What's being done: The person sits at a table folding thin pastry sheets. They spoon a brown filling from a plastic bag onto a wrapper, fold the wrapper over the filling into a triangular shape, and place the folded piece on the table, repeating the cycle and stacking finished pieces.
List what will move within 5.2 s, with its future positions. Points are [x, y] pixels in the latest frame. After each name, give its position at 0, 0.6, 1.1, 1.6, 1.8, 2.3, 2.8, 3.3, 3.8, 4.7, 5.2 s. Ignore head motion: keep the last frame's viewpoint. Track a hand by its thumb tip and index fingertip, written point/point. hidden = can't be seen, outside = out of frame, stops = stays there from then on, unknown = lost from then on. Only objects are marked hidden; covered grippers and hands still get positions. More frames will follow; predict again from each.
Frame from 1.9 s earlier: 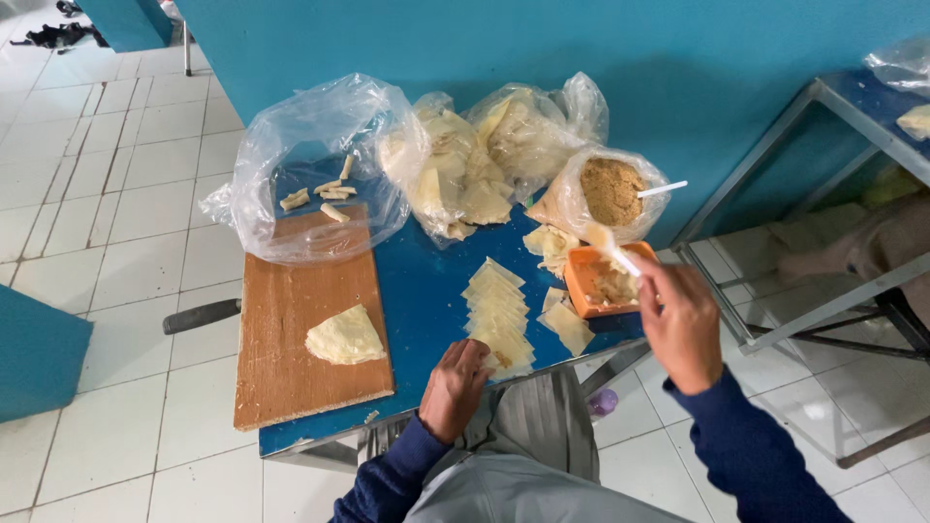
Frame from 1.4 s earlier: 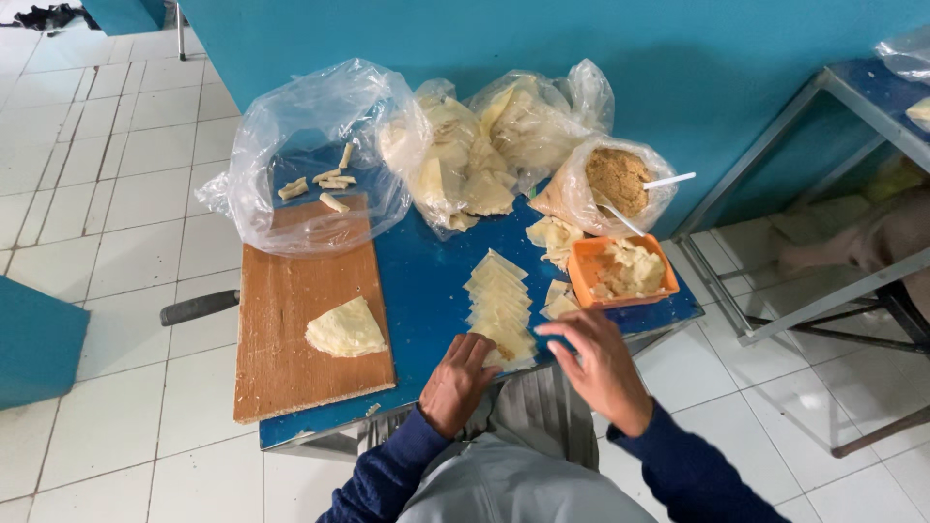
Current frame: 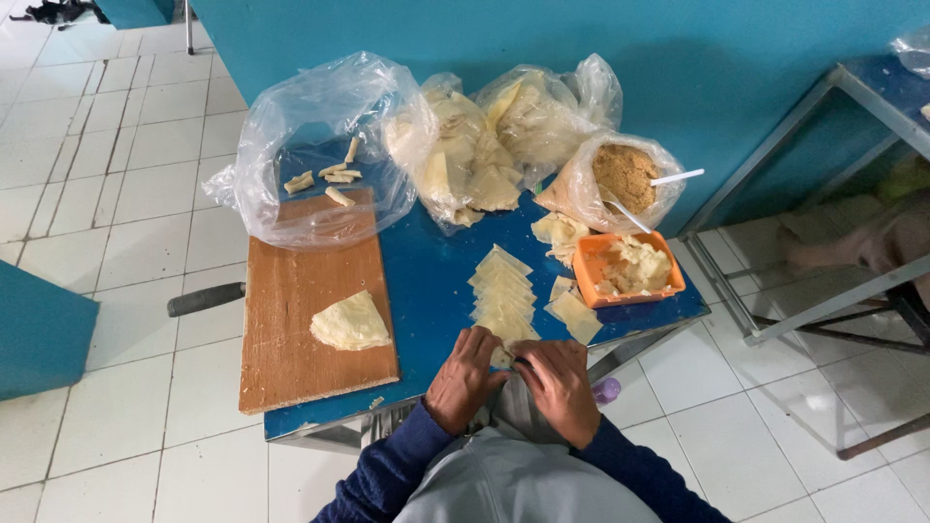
white plastic spoon: [625, 212] [625, 212] [625, 212] [625, 212] [625, 212] [625, 212] [625, 212] [625, 212] [626, 210] [657, 204] [628, 222]
thin pastry wrapper: [504, 354] [504, 346] [501, 349] [502, 346] [504, 345] [503, 329] [500, 321] [367, 158] hidden hidden hidden
left hand: [505, 379]/[501, 340] [494, 345]/[495, 341] [499, 346]/[497, 341] [499, 342]/[498, 337] [501, 343]/[496, 336] [504, 376]/[504, 342] [513, 381]/[514, 340] [516, 381]/[519, 342] [498, 362]/[496, 337] [483, 349]/[473, 336] [480, 345]/[472, 336]
right hand: [518, 363]/[518, 350] [517, 351]/[510, 339] [512, 354]/[511, 345] [514, 349]/[510, 337] [518, 351]/[510, 334] [531, 340]/[509, 300] [525, 332]/[495, 302] [493, 193]/[488, 140] [630, 224]/[635, 210] [662, 219]/[666, 213] [641, 229]/[641, 225]

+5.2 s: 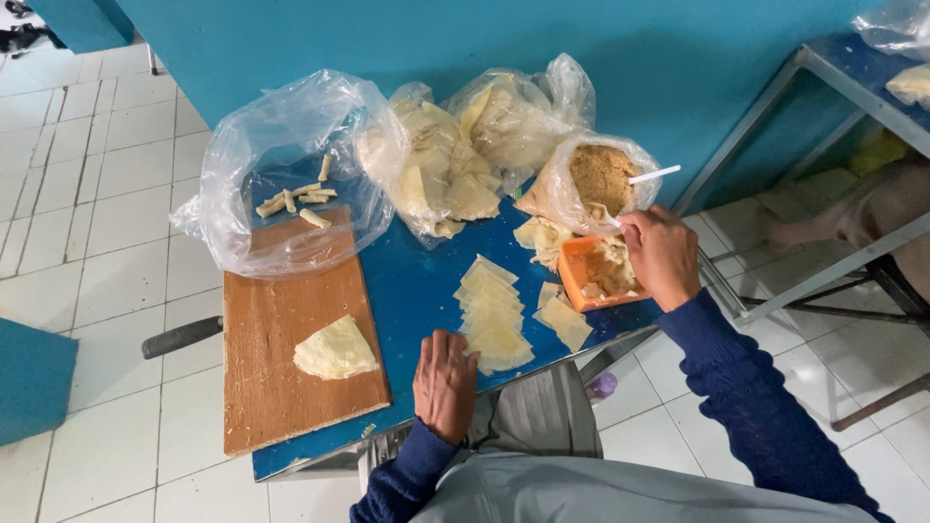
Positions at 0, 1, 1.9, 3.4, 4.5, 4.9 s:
white plastic spoon: [610, 219] [608, 209] [611, 206] [523, 340] [614, 240] [614, 212]
left hand: [472, 356]/[464, 347] [474, 351]/[472, 343] [474, 353]/[471, 331] [468, 359]/[491, 335] [487, 358]/[482, 336] [491, 366]/[487, 341]
right hand: [624, 225]/[623, 221] [625, 216]/[622, 207] [628, 215]/[626, 207] [544, 341]/[534, 334] [638, 252]/[631, 235] [595, 251]/[590, 233]

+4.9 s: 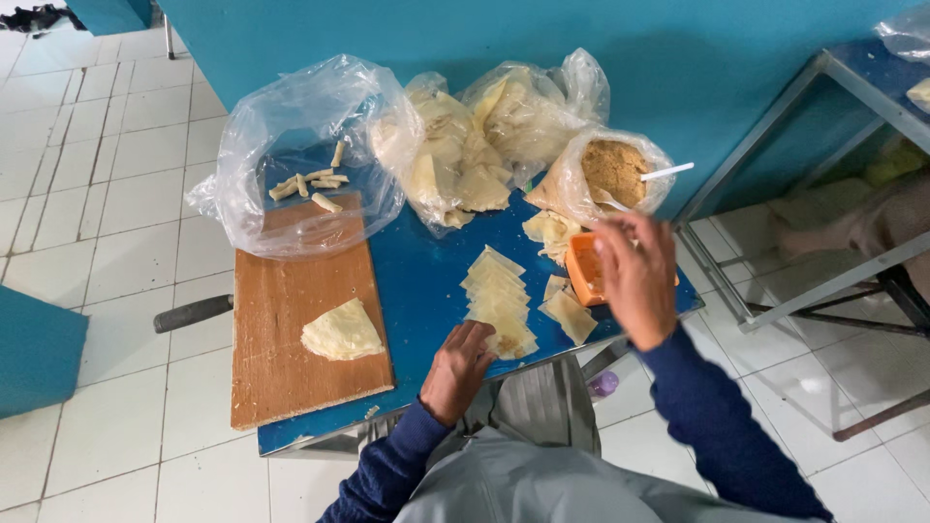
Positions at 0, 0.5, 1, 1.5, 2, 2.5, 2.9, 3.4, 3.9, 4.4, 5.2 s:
thin pastry wrapper: [509, 340] [511, 339] [508, 341] [505, 341] [502, 339] [503, 333] [503, 334] [504, 330] [493, 314] hidden hidden
left hand: [493, 357]/[491, 332] [491, 352]/[490, 335] [491, 351]/[493, 339] [496, 362]/[495, 343] [495, 344]/[497, 336] [494, 336]/[495, 331] [496, 336]/[495, 328] [503, 368]/[497, 334] [516, 381]/[506, 335] [525, 377]/[515, 330] [494, 424]/[490, 404]
right hand: [603, 248]/[598, 230] [541, 356]/[545, 342] [529, 348]/[524, 335] [521, 343]/[518, 336] [514, 344]/[513, 335] [513, 334]/[508, 327] [510, 337]/[508, 328] [526, 351]/[512, 320] [501, 320]/[480, 285] [471, 170]/[464, 130] [518, 340]/[518, 329]

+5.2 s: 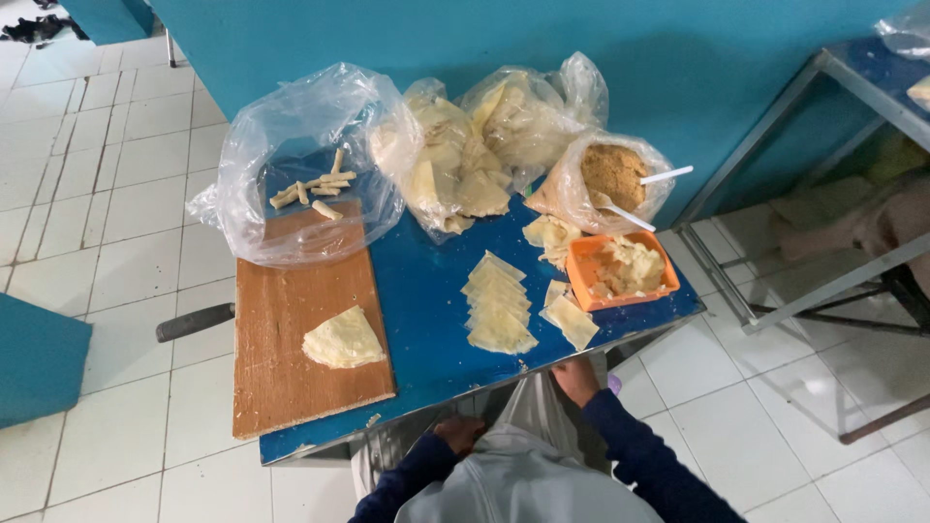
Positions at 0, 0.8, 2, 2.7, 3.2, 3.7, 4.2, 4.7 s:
white plastic spoon: [622, 212] [622, 212] [630, 215] [632, 219] [547, 319] [527, 336] [531, 341] [629, 182]
left hand: [497, 429]/[492, 408] [499, 394]/[499, 389] [482, 345]/[471, 338] [478, 347]/[479, 333] [482, 347]/[478, 327] [485, 341]/[485, 319] [488, 355]/[491, 326] [489, 343]/[489, 325]
right hand: [520, 345]/[520, 334] [639, 246]/[638, 234] [651, 226]/[650, 217] [658, 234]/[655, 226] [583, 329]/[572, 318] [560, 346]/[552, 337] [569, 354]/[558, 339] [649, 188]/[650, 177]

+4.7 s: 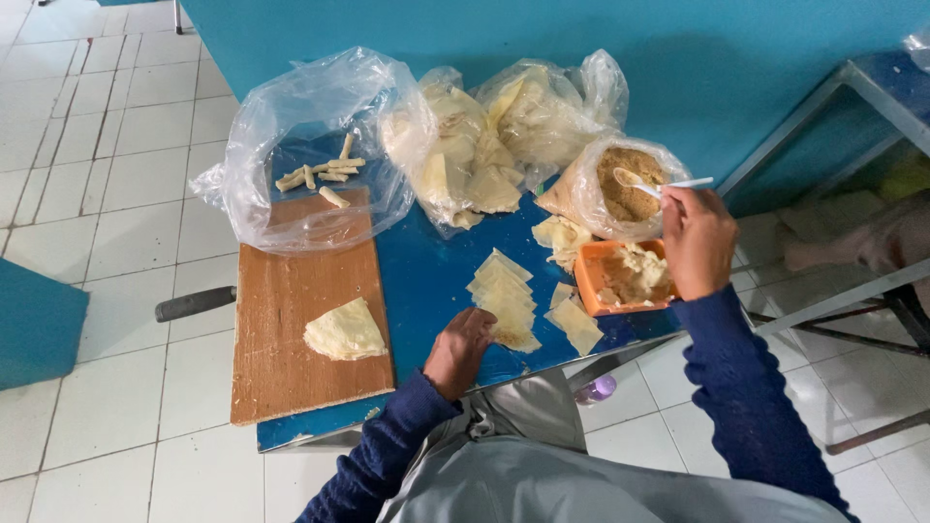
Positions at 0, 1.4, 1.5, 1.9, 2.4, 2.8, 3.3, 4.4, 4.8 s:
white plastic spoon: [642, 186] [619, 215] [619, 215] [619, 215] [619, 215] [619, 215] [619, 215] [619, 215] [621, 206]
thin pastry wrapper: [513, 333] [507, 319] [508, 321] [504, 327] [505, 320] [502, 317] [502, 301] hidden hidden
left hand: [489, 339]/[490, 321] [495, 327]/[498, 321] [498, 325]/[500, 321] [501, 328]/[500, 325] [497, 315]/[497, 314] [489, 339]/[492, 320] [506, 362]/[506, 326] [485, 268]/[470, 259] [488, 263]/[486, 257]
right hand: [663, 194]/[664, 183] [519, 326]/[519, 319] [520, 327]/[516, 319] [512, 336]/[514, 324] [513, 327]/[513, 316] [525, 340]/[514, 313] [518, 308]/[498, 273] [634, 205]/[644, 202] [628, 217]/[631, 198]

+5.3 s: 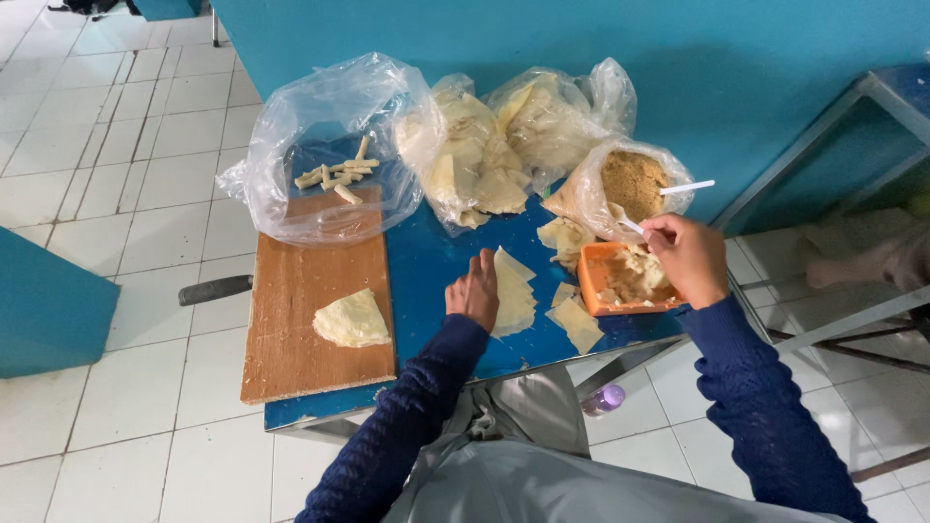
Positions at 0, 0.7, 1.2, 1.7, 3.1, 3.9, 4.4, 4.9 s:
white plastic spoon: [629, 224] [543, 296] [528, 311] [530, 316] [650, 208] stops
left hand: [486, 277]/[488, 255] [483, 328]/[465, 322] [483, 334]/[470, 328] [485, 325]/[479, 324] [491, 329]/[496, 318] [503, 323]/[501, 315] [497, 314]/[497, 313] [493, 308]/[493, 304]
right hand: [645, 230]/[645, 224] [574, 308]/[567, 298] [551, 313]/[549, 309] [565, 324]/[554, 311] [517, 336]/[518, 319] [513, 325]/[513, 315] [512, 317]/[512, 309] [520, 319]/[513, 305]

